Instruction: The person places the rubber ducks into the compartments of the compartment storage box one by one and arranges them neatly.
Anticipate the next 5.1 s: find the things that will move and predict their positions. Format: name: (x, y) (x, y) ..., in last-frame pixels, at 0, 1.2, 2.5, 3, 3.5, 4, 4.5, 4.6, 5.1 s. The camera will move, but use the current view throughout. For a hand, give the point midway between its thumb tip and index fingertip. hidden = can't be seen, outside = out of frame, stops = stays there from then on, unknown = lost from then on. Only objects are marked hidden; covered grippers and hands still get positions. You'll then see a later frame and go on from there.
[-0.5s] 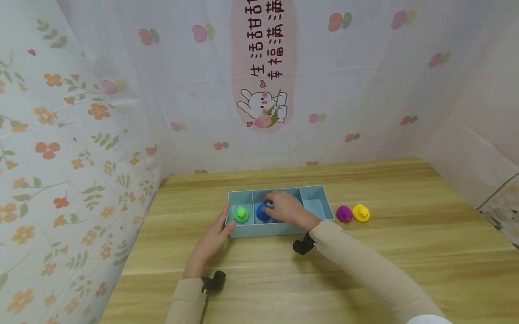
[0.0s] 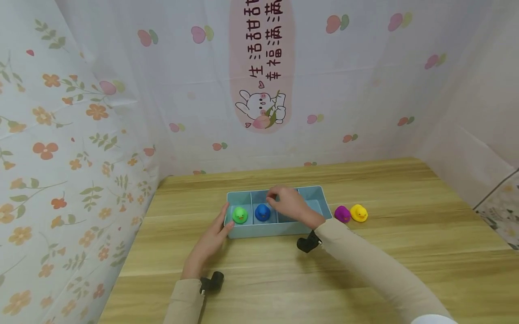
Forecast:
right hand: (269, 201) (289, 199) (314, 197) (327, 195) (339, 199) (350, 203) (359, 206) (360, 206) (360, 212)

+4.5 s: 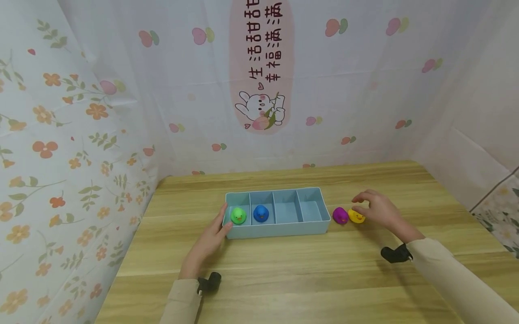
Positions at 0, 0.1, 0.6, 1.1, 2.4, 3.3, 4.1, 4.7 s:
yellow rubber duck: (357, 215) (357, 215) (356, 214) (357, 214) (354, 203) (345, 199) (329, 198) (319, 198)
right hand: (357, 207) (358, 207) (358, 213) (360, 216) (359, 204) (349, 200) (333, 200) (322, 200)

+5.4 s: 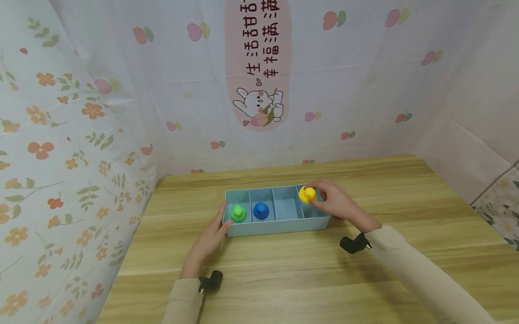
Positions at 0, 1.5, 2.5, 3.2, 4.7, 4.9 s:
yellow rubber duck: (307, 194) (286, 207) stops
right hand: (310, 196) (290, 209) (290, 212) (291, 206) (315, 198) (320, 196)

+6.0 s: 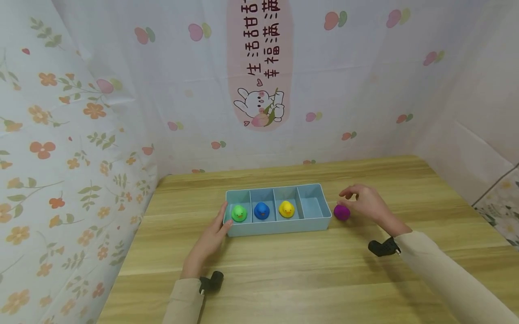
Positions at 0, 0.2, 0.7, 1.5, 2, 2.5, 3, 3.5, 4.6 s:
purple rubber duck: (341, 212) (341, 212) (342, 211) (342, 210) (341, 200) (334, 194) (319, 196) (312, 200) (309, 206)
right hand: (343, 201) (343, 203) (344, 213) (346, 211) (345, 203) (338, 197) (323, 199) (315, 203) (313, 209)

